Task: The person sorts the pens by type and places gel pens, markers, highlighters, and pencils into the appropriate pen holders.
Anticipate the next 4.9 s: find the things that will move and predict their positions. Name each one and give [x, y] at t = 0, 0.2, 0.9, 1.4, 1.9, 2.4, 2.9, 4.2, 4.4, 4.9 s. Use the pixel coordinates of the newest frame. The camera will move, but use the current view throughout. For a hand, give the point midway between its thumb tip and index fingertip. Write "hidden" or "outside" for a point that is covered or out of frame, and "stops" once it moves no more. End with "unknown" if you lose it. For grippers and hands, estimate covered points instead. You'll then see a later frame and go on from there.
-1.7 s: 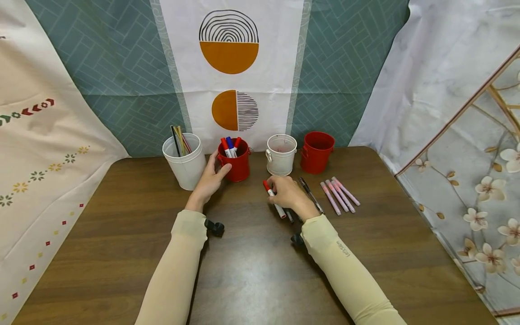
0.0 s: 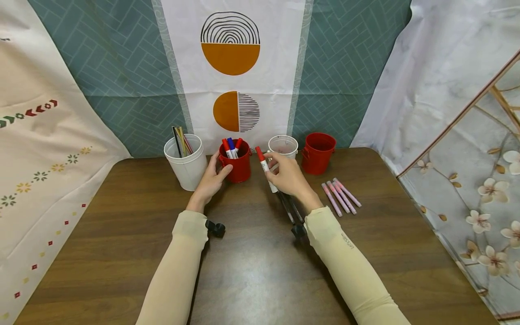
white marker with red cap: [266, 170] [262, 157] [245, 125] [238, 124] [239, 131] [240, 137] [233, 150] hidden hidden hidden
left hand: [223, 157] [223, 157] [223, 157] [223, 156] [224, 157] [224, 156] [223, 156] [228, 144] [229, 141] [253, 146]
right hand: [262, 164] [258, 152] [242, 119] [234, 119] [236, 127] [236, 134] [237, 135] [303, 145] [310, 149] [315, 154]

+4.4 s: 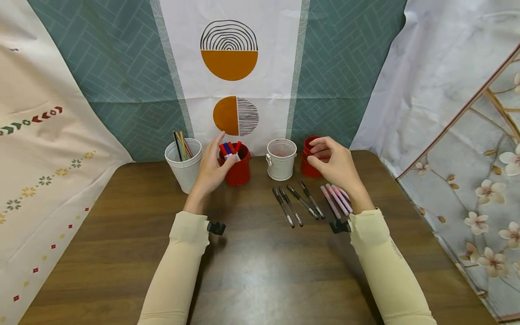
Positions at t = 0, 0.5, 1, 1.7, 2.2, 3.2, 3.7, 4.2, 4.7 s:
left hand: [228, 144] [252, 149] [266, 150] stops
right hand: [308, 151] [312, 157] [313, 160] [311, 164] [310, 167] [305, 173] [293, 183] [278, 200] [277, 204]

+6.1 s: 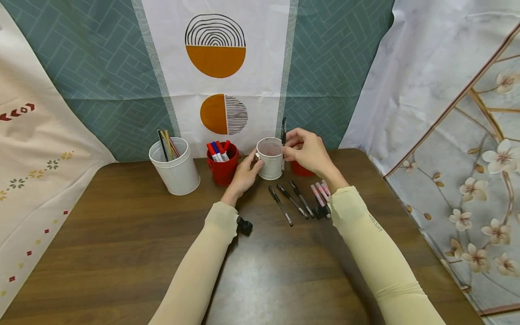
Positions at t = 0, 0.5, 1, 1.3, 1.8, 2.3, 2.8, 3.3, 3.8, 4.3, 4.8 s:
black gel pen: [284, 144] [279, 118] [271, 126] [270, 132] [266, 137] [270, 147] stops
black gel pen: [280, 206] [280, 206] [280, 206] [280, 206] [280, 206] [280, 206] [280, 206] [280, 206] [280, 206] [282, 205] [282, 190]
right hand: [281, 145] [276, 118] [269, 124] [268, 130] [265, 135] [270, 132] [277, 149] [278, 184] [277, 200] [279, 204] [280, 190]

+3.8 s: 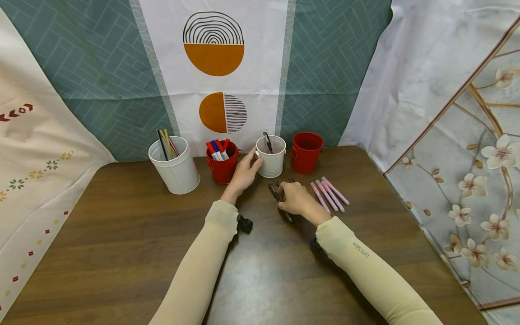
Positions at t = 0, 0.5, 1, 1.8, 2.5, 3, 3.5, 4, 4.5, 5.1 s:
black gel pen: [280, 203] [282, 203] [282, 188] [280, 123] [270, 129] [266, 139] [278, 144] stops
right hand: [277, 198] [279, 202] [279, 188] [279, 125] [267, 128] [264, 136] [273, 125] [287, 144] [289, 172] [286, 184]

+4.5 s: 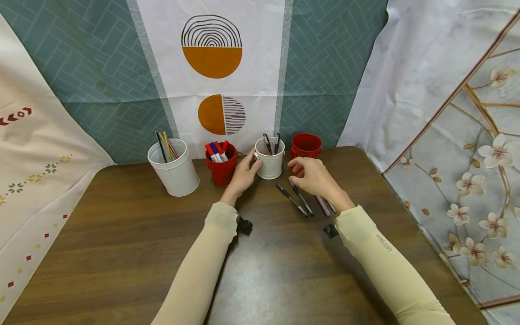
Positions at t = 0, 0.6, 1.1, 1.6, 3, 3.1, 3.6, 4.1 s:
black gel pen: [292, 200] [292, 200] [292, 200] [290, 199] [283, 156] [281, 151] [279, 130] [273, 127]
right hand: [287, 173] [285, 185] [284, 192] [286, 195] [281, 155] [281, 149] [278, 130] [272, 125]

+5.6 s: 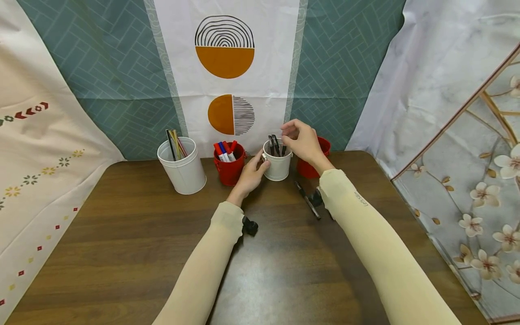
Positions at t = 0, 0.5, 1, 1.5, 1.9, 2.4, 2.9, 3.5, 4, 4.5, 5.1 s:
black gel pen: [308, 200] [308, 200] [308, 200] [308, 200] [308, 200] [308, 201] [308, 195] [303, 170] [291, 136] [284, 122] [283, 123]
right hand: [281, 133] [299, 149] [303, 177] [302, 187] [303, 194] [305, 197] [305, 193] [301, 169] [289, 135] [282, 120] [280, 119]

